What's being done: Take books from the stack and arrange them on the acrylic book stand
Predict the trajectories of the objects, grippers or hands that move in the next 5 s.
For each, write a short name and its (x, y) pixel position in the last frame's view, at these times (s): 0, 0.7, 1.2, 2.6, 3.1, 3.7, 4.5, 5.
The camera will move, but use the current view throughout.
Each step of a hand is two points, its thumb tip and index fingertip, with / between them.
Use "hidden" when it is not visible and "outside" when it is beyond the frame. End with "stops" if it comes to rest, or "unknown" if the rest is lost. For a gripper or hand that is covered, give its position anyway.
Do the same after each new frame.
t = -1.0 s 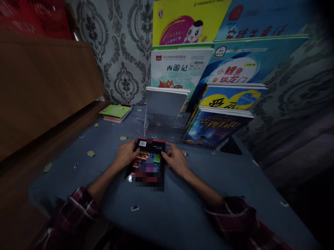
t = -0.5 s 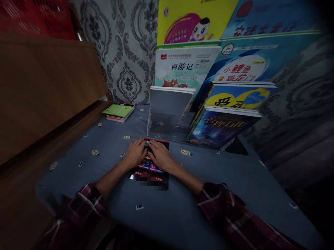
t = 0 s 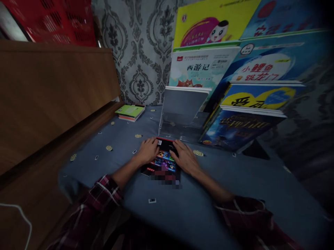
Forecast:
left hand: (157, 146)/(158, 143) (158, 146)/(158, 143) (158, 146)/(159, 144) (158, 147)/(159, 142) (157, 146)/(158, 142) (157, 146)/(165, 141) (174, 157)/(179, 152) (179, 184)/(185, 177)
right hand: (170, 150)/(170, 142) (171, 152)/(172, 143) (173, 152)/(173, 144) (177, 155)/(173, 148) (177, 154)/(172, 147) (179, 149)/(174, 141) stops

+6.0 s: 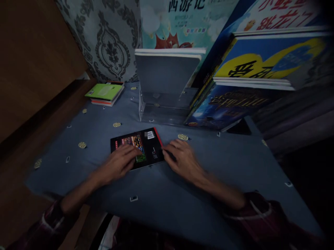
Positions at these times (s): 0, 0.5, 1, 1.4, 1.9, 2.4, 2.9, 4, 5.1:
black book with red edge: (137, 148) (134, 151) (136, 152) (138, 154) (138, 156) (147, 146) (136, 137) (154, 118) (153, 119)
left hand: (133, 159)/(143, 155) (125, 144)/(128, 136) (127, 146)/(129, 137) (133, 146)/(127, 139) (134, 147)/(126, 144) (134, 139)/(125, 139) (128, 139)/(127, 130) (143, 121)/(140, 120) (141, 124)/(138, 124)
right hand: (163, 150)/(159, 151) (140, 144)/(137, 133) (150, 161)/(147, 146) (154, 166)/(152, 148) (158, 158)/(162, 134) (161, 152)/(156, 150) (155, 152)/(151, 145) (168, 128)/(167, 128) (167, 129)/(169, 130)

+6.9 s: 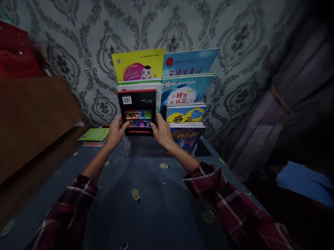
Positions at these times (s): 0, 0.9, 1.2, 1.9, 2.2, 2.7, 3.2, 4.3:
black book with red edge: (138, 114) (140, 122) (139, 125) (139, 125) (139, 124) (139, 125) (139, 125) (144, 125)
left hand: (129, 121)/(127, 120) (130, 129)/(127, 130) (131, 131)/(127, 127) (130, 128)/(125, 126) (130, 128)/(125, 126) (130, 128)/(126, 126) (130, 128)/(127, 121) (131, 131)/(128, 122)
right hand: (151, 122)/(150, 116) (154, 130)/(151, 124) (153, 132)/(150, 125) (152, 133)/(152, 128) (151, 134)/(151, 128) (151, 134)/(152, 127) (150, 133)/(153, 123) (152, 134)/(154, 124)

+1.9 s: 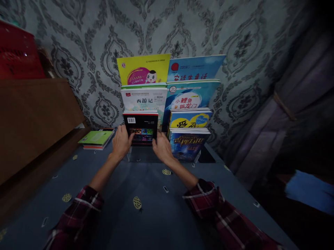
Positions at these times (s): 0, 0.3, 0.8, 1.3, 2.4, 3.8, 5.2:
left hand: (133, 133)/(128, 130) (132, 132)/(127, 130) (133, 132)/(128, 130) (133, 133)/(129, 125) (133, 136)/(131, 127) (133, 137)/(129, 125) (103, 144)/(102, 143)
right hand: (155, 139)/(155, 133) (154, 139)/(154, 133) (154, 139)/(154, 132) (153, 139)/(155, 128) (154, 139)/(156, 129) (155, 139)/(157, 133) (144, 176)/(137, 167)

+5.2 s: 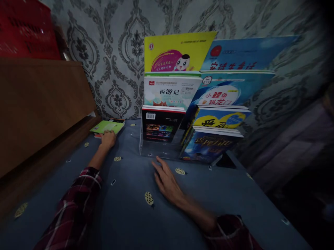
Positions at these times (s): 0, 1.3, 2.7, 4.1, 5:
lime green book: (108, 127) (127, 174) (142, 183) (147, 191) (140, 191)
left hand: (114, 135)/(112, 133) (112, 170)/(112, 164) (126, 177)/(123, 175) (140, 177)/(141, 169) (162, 194)/(155, 186)
right hand: (156, 173)/(150, 162) (155, 174)/(147, 168) (154, 180)/(152, 170) (139, 172)/(138, 163) (172, 165)/(164, 168)

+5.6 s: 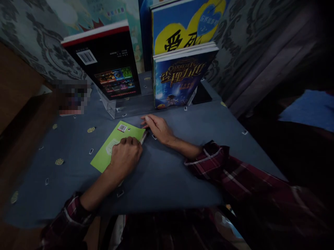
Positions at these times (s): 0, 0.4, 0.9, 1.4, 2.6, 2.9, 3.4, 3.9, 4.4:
lime green book: (118, 148) (118, 148) (120, 153) (122, 148) (121, 140) (121, 140) (122, 140) stops
left hand: (137, 143)/(134, 146) (140, 144)/(135, 146) (118, 136)/(118, 135) (110, 136)/(110, 137) (136, 165)/(137, 151) (134, 162)/(137, 154) (135, 162)/(136, 156) (118, 138)/(120, 130) (112, 134)/(115, 126)
right hand: (143, 115)/(138, 121) (144, 116)/(139, 121) (136, 141)/(134, 139) (135, 134)/(134, 135) (142, 152)/(130, 152) (143, 151)/(132, 148) (142, 154)/(132, 154) (130, 140)/(126, 132) (130, 133)/(128, 125)

